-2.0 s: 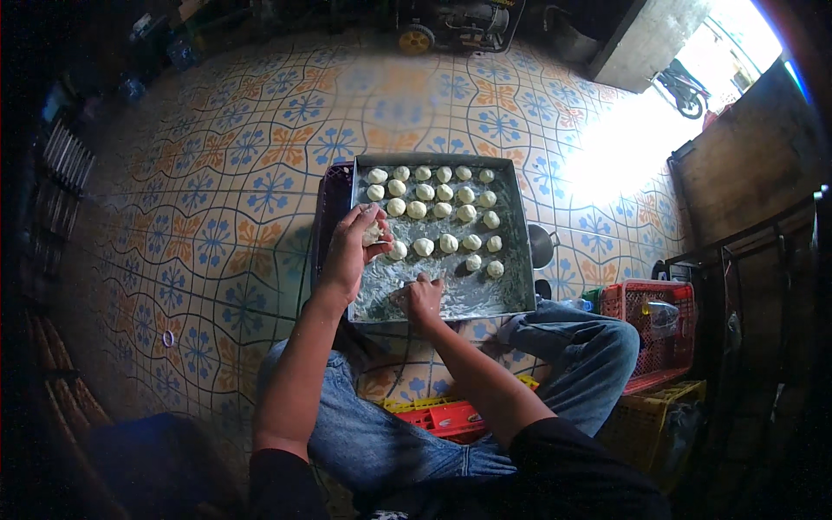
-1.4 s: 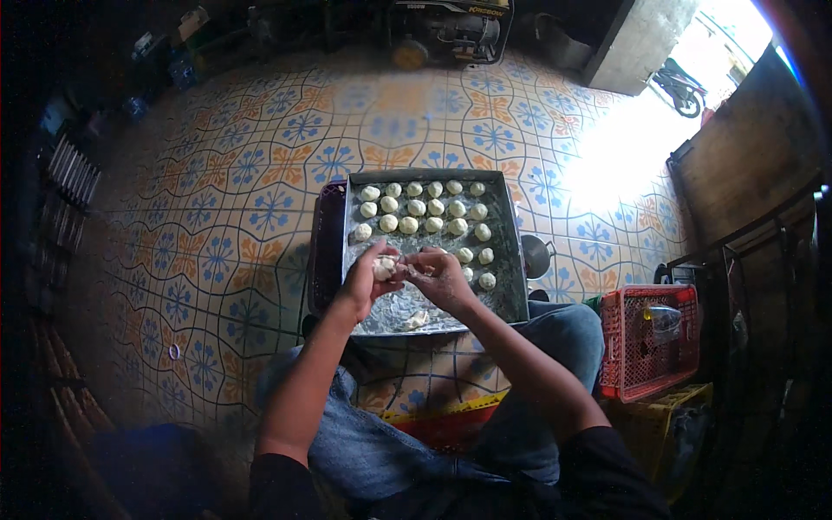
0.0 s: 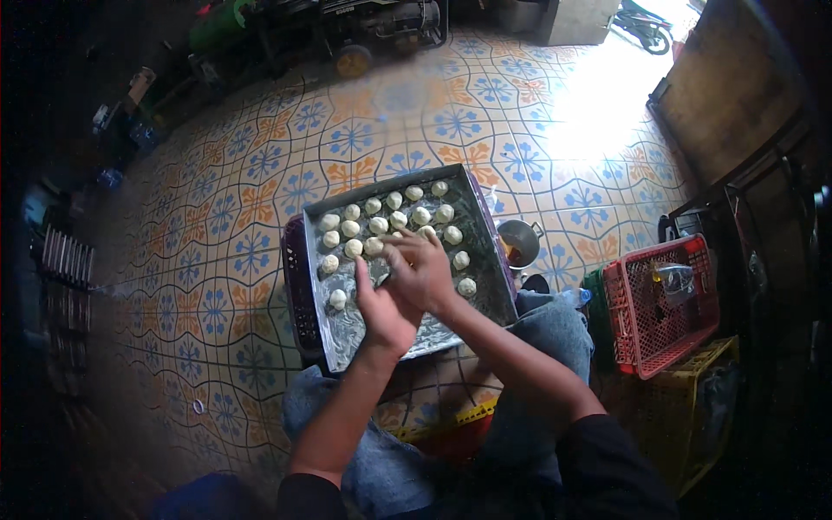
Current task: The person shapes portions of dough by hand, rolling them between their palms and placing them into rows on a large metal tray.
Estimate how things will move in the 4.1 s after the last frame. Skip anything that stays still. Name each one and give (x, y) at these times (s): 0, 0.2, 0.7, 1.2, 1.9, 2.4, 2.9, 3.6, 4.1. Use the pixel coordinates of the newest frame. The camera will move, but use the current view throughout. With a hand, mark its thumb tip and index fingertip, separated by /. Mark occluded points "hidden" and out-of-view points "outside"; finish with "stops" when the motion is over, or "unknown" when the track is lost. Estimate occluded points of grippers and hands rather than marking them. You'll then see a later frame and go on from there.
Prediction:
left hand: (336, 256)/(403, 238) (347, 261)/(415, 249) (380, 257)/(428, 250) (359, 253)/(401, 243) (346, 248)/(415, 236) (337, 256)/(413, 241) (384, 239)/(396, 264) (388, 259)/(386, 236) (354, 253)/(349, 245)
right hand: (377, 290)/(369, 272) (379, 280)/(375, 259) (383, 261)/(392, 241) (386, 275)/(379, 258) (382, 261)/(378, 237) (378, 272)/(375, 257) (414, 239)/(404, 234) (394, 274)/(385, 273) (428, 296)/(419, 284)

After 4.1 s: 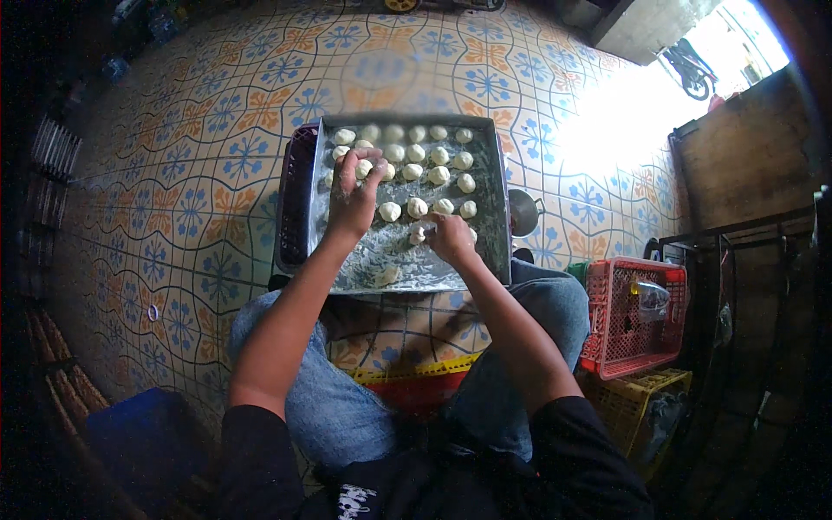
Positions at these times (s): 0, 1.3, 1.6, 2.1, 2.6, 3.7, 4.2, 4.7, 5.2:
pale dough portion: (387, 276) (416, 229) hidden hidden hidden (420, 273) (412, 278) (405, 284) (398, 289)
left hand: (384, 164)/(379, 155) (409, 255)/(406, 224) (418, 239)/(409, 207) (437, 308)/(440, 287) (434, 309)/(432, 275) (425, 282)/(421, 268) (387, 260)/(394, 244) (408, 280)/(439, 261) (395, 274)/(412, 271)
right hand: (432, 234)/(427, 219) (420, 222)/(400, 224) (408, 238)/(389, 241) (433, 265)/(393, 271) (428, 270)/(386, 271) (432, 249)/(418, 253) (399, 279)/(368, 283) (376, 318)/(381, 274) (393, 290)/(394, 256)

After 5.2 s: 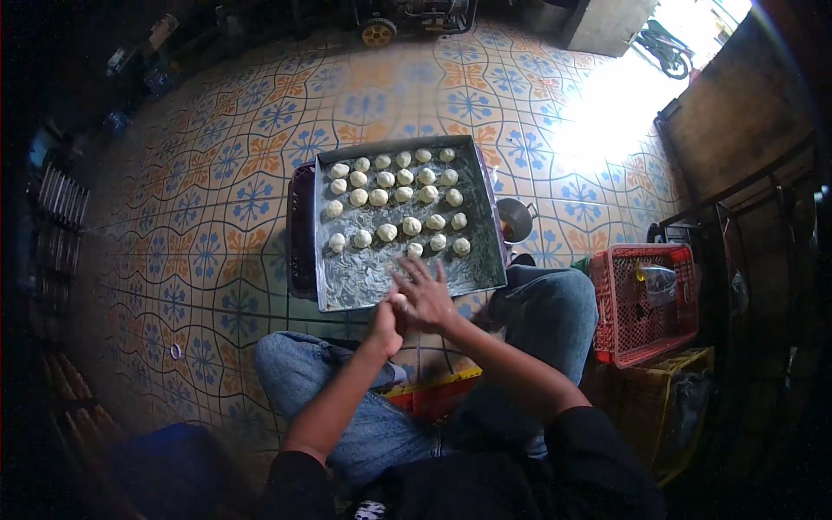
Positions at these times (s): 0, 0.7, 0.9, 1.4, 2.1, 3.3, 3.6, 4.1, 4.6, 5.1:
pale dough portion: (398, 302) (394, 253) (394, 253) (394, 253) (394, 253) (394, 253) (394, 253) (392, 267) (391, 238) (396, 255)
left hand: (394, 289)/(410, 285) (351, 279)/(352, 268) (338, 296)/(337, 286) (367, 310)/(360, 300) (358, 317)/(357, 304) (368, 302)/(368, 296) stops
right hand: (392, 302)/(390, 272) (438, 255)/(449, 242) (432, 293)/(437, 272) (446, 300)/(445, 279) (399, 261)/(389, 241) (403, 239)/(398, 223) (398, 245)/(391, 224) (400, 274)/(396, 257) (397, 244)/(393, 221) (412, 252)/(405, 230)

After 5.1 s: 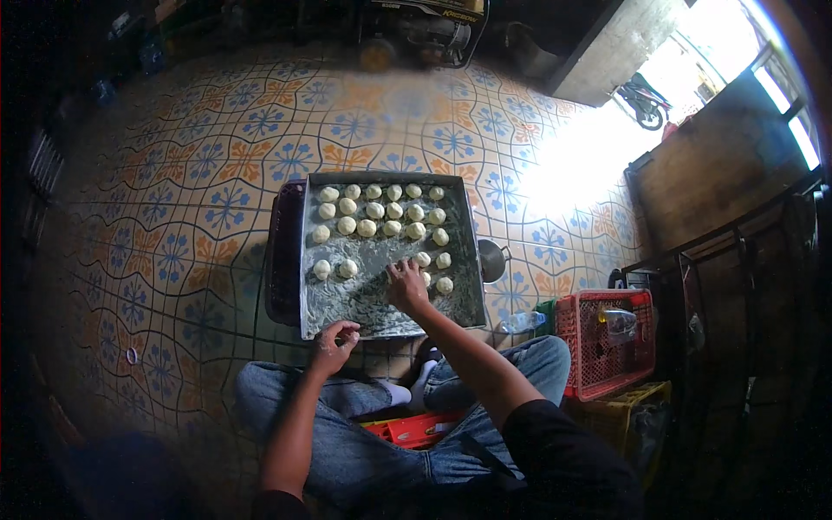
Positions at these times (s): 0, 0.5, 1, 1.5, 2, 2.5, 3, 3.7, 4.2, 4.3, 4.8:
pale dough portion: (386, 290) (391, 308) (391, 383) (421, 380) (431, 377) (426, 370) (424, 370) (414, 359) (426, 339) (421, 325) hidden
left hand: (357, 335)/(357, 328) (356, 327)/(357, 319) (384, 345)/(389, 362) (437, 380)/(426, 366) (445, 380)/(432, 356) (436, 375)/(423, 356) (436, 377)/(424, 361) (401, 346)/(420, 359) (433, 343)/(421, 331) (432, 325)/(418, 304) (409, 249)/(410, 259)
right hand: (395, 286)/(390, 264) (388, 319)/(381, 297) (437, 353)/(442, 319) (424, 356)/(403, 365) (436, 345)/(410, 351) (429, 355)/(411, 360) (429, 361)/(411, 364) (405, 374)/(414, 341) (430, 307)/(405, 307) (421, 302)/(390, 309) (401, 251)/(384, 261)

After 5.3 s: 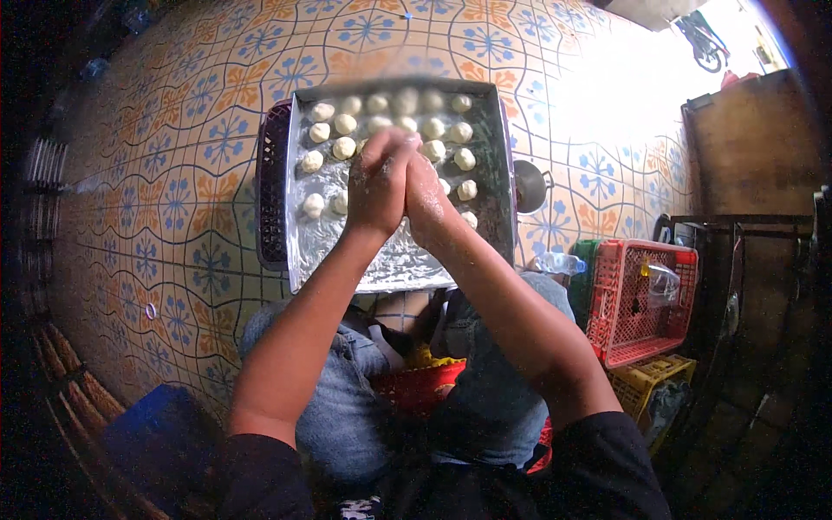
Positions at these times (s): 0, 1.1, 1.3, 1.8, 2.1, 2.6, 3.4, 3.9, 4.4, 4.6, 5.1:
pale dough portion: hidden (399, 144) (411, 132) (416, 153) (409, 137) (381, 132) (358, 144) (368, 125) (406, 123) (420, 115) (410, 130)
left hand: (404, 135)/(415, 145) (381, 122)/(397, 123) (403, 130)/(409, 119) (402, 115)/(412, 115) (413, 121)/(413, 125) (366, 92)/(390, 109) (300, 78)/(313, 108) (334, 86)/(331, 74) (404, 136)/(388, 137) (409, 149)/(392, 151) (392, 131)/(369, 72)
right hand: (389, 148)/(374, 155) (380, 135)/(383, 131) (423, 98)/(411, 100) (452, 93)/(402, 94) (463, 91)/(411, 83) (389, 112)/(387, 106) (357, 171)/(376, 152) (388, 163)/(400, 143) (409, 138)/(423, 120) (421, 117)/(433, 112) (449, 101)/(441, 92)

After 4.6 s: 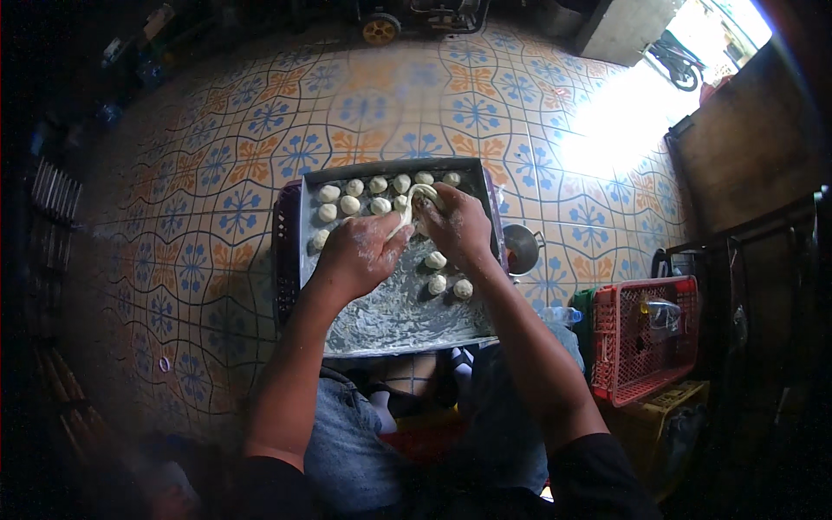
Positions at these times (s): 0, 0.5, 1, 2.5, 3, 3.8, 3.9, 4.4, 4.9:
pale dough portion: (416, 199) (408, 213) (407, 208) (320, 204) (390, 196) (401, 206) (402, 207) (408, 212) (415, 215)
rough lump of dough: hidden hidden hidden (382, 324) (400, 314) stops
left hand: (407, 230)/(394, 231) (392, 217)/(371, 165) (395, 205)/(394, 204) (310, 188)/(311, 198) (391, 180)/(401, 157) (386, 162)/(400, 141) (409, 165)/(422, 153) (440, 229)/(423, 182) (441, 216)/(445, 190)
right hand: (417, 200)/(428, 193) (439, 184)/(433, 175) (406, 206)/(404, 202) (376, 342)/(377, 337) (424, 174)/(388, 183) (405, 168)/(397, 169) (424, 164)/(420, 160) (402, 196)/(406, 180) (462, 152)/(421, 176)

